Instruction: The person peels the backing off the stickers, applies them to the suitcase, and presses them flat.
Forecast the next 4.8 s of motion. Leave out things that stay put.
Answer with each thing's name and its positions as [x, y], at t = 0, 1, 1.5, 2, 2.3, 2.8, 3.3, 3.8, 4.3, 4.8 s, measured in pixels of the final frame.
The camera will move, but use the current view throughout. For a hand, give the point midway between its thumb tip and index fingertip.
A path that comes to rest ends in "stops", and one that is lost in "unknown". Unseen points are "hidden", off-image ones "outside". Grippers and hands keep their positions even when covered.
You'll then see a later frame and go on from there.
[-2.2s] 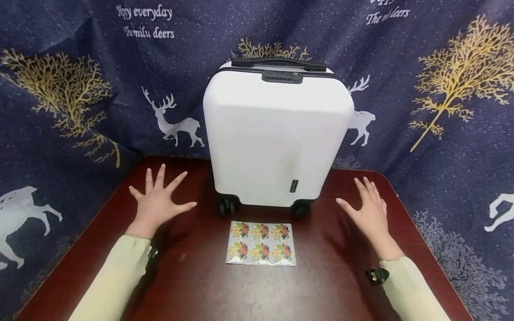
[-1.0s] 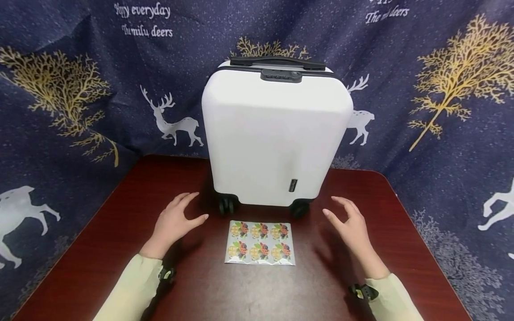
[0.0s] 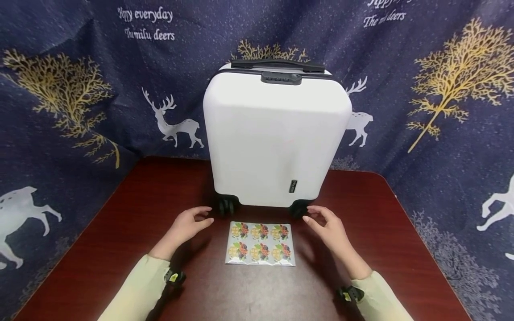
left hand: [210, 217] [216, 222] [219, 221] [223, 220] [224, 220] [225, 219] [233, 224] stops
right hand: [306, 214] [275, 222] [262, 226] [255, 228] [253, 229] [252, 230] [253, 231] [252, 229] [247, 224] [239, 222]

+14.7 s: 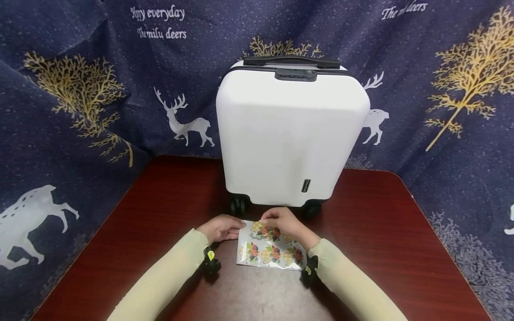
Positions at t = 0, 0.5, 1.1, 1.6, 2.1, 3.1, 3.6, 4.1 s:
flower sticker: [260, 230] [263, 230] [266, 226] [257, 207] [254, 184] [252, 147] [249, 138] [246, 136]
right hand: [261, 223] [264, 223] [267, 220] [263, 202] [261, 180] [261, 144] [257, 136] [253, 133]

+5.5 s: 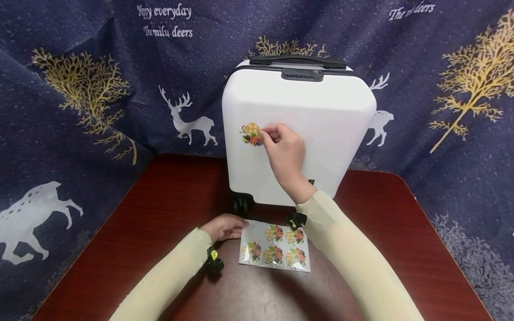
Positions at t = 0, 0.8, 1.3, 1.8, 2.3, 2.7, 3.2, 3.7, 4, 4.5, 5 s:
right hand: [261, 129] [261, 131] [263, 133] [260, 136] [259, 144] [267, 158] [277, 180] [280, 196] [281, 201] [281, 210] [277, 219]

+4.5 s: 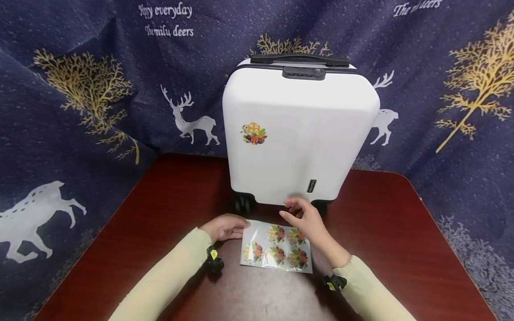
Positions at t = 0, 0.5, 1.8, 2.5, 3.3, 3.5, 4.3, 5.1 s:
left hand: [249, 227] [250, 227] [251, 226] [264, 230] stops
right hand: [283, 210] [279, 219] [278, 225] [277, 228] [270, 230] stops

